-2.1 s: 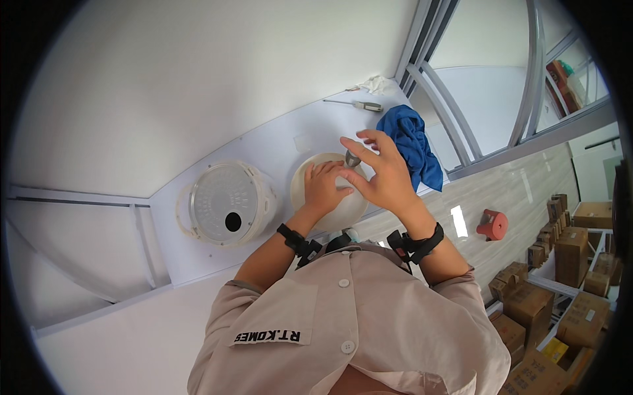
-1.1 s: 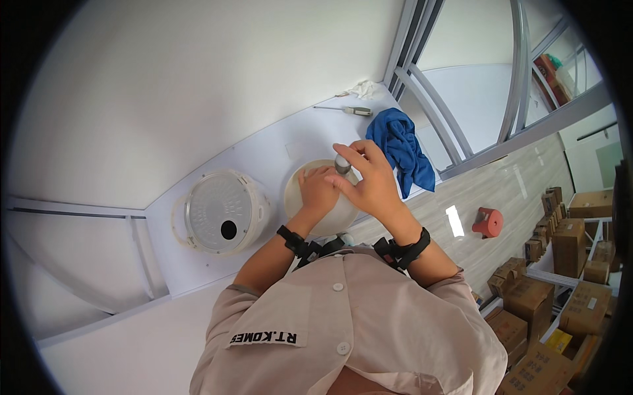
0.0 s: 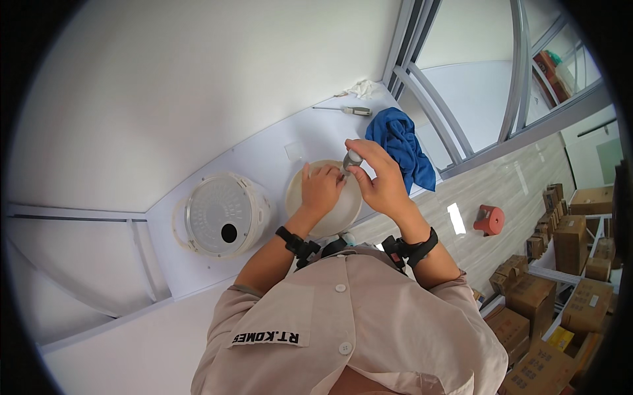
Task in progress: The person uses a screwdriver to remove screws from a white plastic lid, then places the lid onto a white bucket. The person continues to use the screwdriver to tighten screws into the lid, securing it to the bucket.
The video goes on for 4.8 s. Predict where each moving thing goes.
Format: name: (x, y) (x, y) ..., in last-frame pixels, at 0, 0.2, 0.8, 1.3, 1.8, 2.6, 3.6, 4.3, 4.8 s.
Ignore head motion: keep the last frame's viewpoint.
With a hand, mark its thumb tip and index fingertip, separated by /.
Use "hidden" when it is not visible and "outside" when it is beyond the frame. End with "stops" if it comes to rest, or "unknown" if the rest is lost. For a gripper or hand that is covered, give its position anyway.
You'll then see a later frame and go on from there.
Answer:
large gray-handled screwdriver: (350, 163) (349, 161) (404, 163) (426, 175) (412, 172) (421, 175) (418, 177) (372, 169) (353, 167)
left hand: (343, 182)/(337, 177) (339, 178)/(334, 174) (367, 180)/(367, 176) (363, 191)/(366, 191) (359, 182)/(363, 184) (370, 185)/(371, 182) (370, 184)/(370, 185) (331, 179)/(326, 172) (341, 200)/(331, 174)
right hand: (354, 168)/(348, 141) (354, 167)/(349, 141) (407, 168)/(422, 144) (431, 180)/(446, 160) (419, 177)/(432, 155) (426, 178)/(440, 159) (421, 181)/(432, 162) (376, 181)/(396, 162) (351, 176)/(367, 157)

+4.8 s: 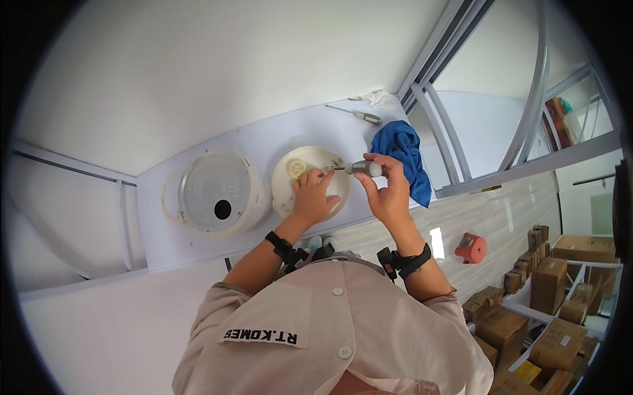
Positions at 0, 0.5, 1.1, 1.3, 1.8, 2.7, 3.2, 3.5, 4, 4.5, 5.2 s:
large gray-handled screwdriver: (359, 168) (360, 166) (360, 163) (360, 162) (358, 163) (353, 157) (341, 158) (344, 154) (343, 154) (341, 153) (343, 166)
right hand: (355, 176)/(374, 160) (355, 172)/(375, 157) (355, 168)/(374, 152) (354, 167)/(373, 151) (350, 167)/(368, 152) (348, 158)/(360, 139) (340, 161)/(339, 138) (333, 163)/(338, 136) (336, 163)/(336, 139) (341, 157)/(339, 137) (329, 162)/(327, 141)

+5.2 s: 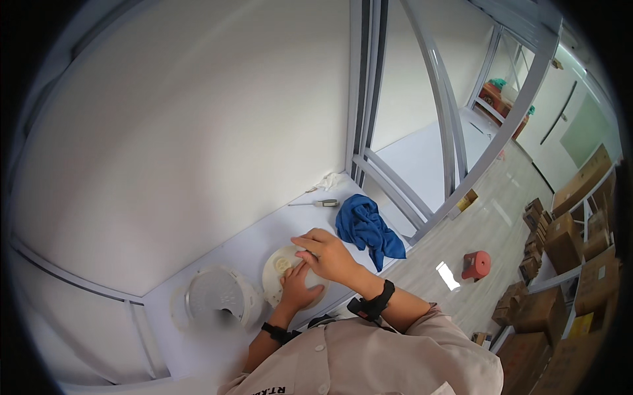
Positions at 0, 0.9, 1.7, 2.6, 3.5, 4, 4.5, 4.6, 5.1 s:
large gray-handled screwdriver: (313, 256) (309, 245) (315, 240) (319, 245) (314, 250) (314, 249) (352, 240) (358, 242) (384, 239)
left hand: (322, 289)/(311, 261) (315, 268)/(311, 256) (314, 258)/(309, 256) (307, 257)/(303, 255) (304, 264)/(301, 261) (304, 260)/(300, 257) (321, 257)/(319, 252) (326, 258)/(324, 253) (340, 266)/(343, 267)
right hand: (301, 256)/(293, 240) (310, 252)/(302, 231) (315, 249)/(309, 225) (321, 251)/(319, 233) (316, 255)/(308, 235) (320, 252)/(313, 233) (364, 239)/(368, 215) (369, 240)/(374, 217) (396, 236)/(403, 219)

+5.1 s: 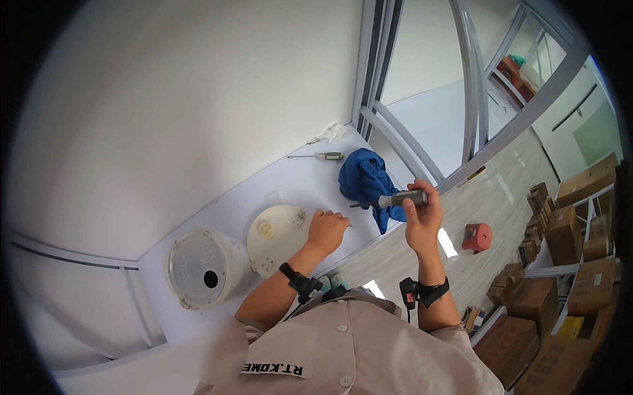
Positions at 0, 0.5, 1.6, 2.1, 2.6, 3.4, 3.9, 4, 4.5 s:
large gray-handled screwdriver: (392, 200) (392, 201) (375, 192) (337, 193) (326, 195) (335, 195) (327, 214) (326, 217) (335, 198)
small clear plastic square: (271, 198) (271, 198) hidden hidden hidden (307, 199) (299, 212) (299, 213) (303, 207)
left hand: (341, 225)/(344, 226) (338, 220)/(341, 222) (318, 201)/(311, 196) (290, 202)/(279, 192) (286, 199)/(281, 194) (317, 201)/(308, 184) (322, 225)/(306, 200) (323, 228)/(308, 202) (329, 216)/(309, 194)
right hand: (405, 199)/(415, 180) (403, 201)/(410, 185) (387, 190)/(395, 173) (341, 197)/(350, 175) (329, 200)/(334, 178) (336, 194)/(350, 178) (341, 207)/(338, 194) (355, 201)/(341, 196) (341, 198)/(335, 177)

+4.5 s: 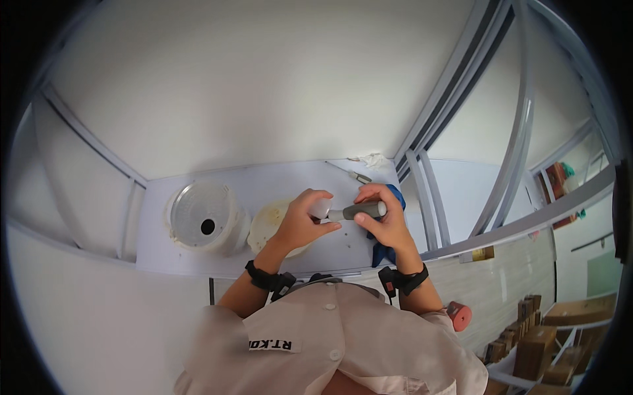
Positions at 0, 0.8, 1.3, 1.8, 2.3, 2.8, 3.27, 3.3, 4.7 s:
large gray-handled screwdriver: (351, 212) (392, 204) (398, 207) (390, 199) (352, 203) (341, 198) (332, 204) (332, 204) (318, 205)
small clear plastic square: (320, 207) hidden hidden hidden (326, 194) stops
left hand: (338, 226)/(331, 199) (349, 211)/(334, 201) (351, 209)/(345, 196) (342, 203)/(340, 195) (301, 215)/(302, 211) (306, 218)/(304, 215) (313, 227)/(308, 222) stops
right hand: (356, 215)/(360, 195) (404, 198)/(411, 196) (410, 204)/(417, 199) (402, 195)/(409, 189) (360, 197)/(367, 189) (346, 196)/(353, 183) (331, 201)/(335, 187) (331, 200)/(335, 187) (313, 207)/(314, 180)

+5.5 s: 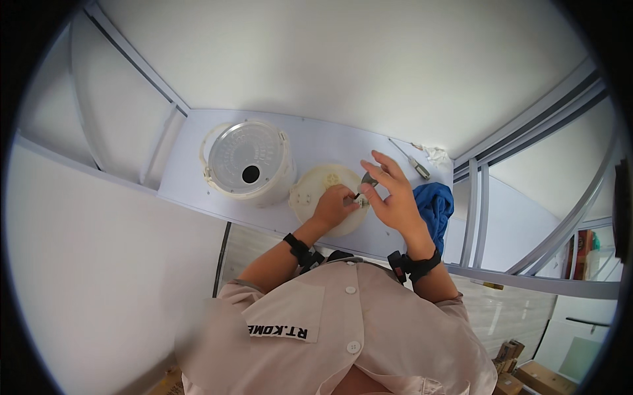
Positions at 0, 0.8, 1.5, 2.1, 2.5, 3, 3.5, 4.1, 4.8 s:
large gray-handled screwdriver: (367, 183) (367, 185) (371, 185) (370, 183) (375, 178) (388, 184) (408, 184) (431, 212) (454, 242)
left hand: (357, 206)/(352, 198) (357, 206)/(353, 199) (353, 203)/(352, 197) (353, 201)/(351, 197) (354, 197)/(350, 193) (353, 191)/(347, 190) (353, 185)/(347, 183) (377, 218)/(381, 215) (375, 225)/(375, 224)
right hand: (368, 183)/(367, 159) (370, 185)/(367, 162) (368, 186)/(371, 162) (368, 187)/(366, 161) (372, 184)/(377, 157) (389, 184)/(399, 163) (415, 186)/(432, 171) (448, 221)/(467, 215) (469, 248)/(484, 239)

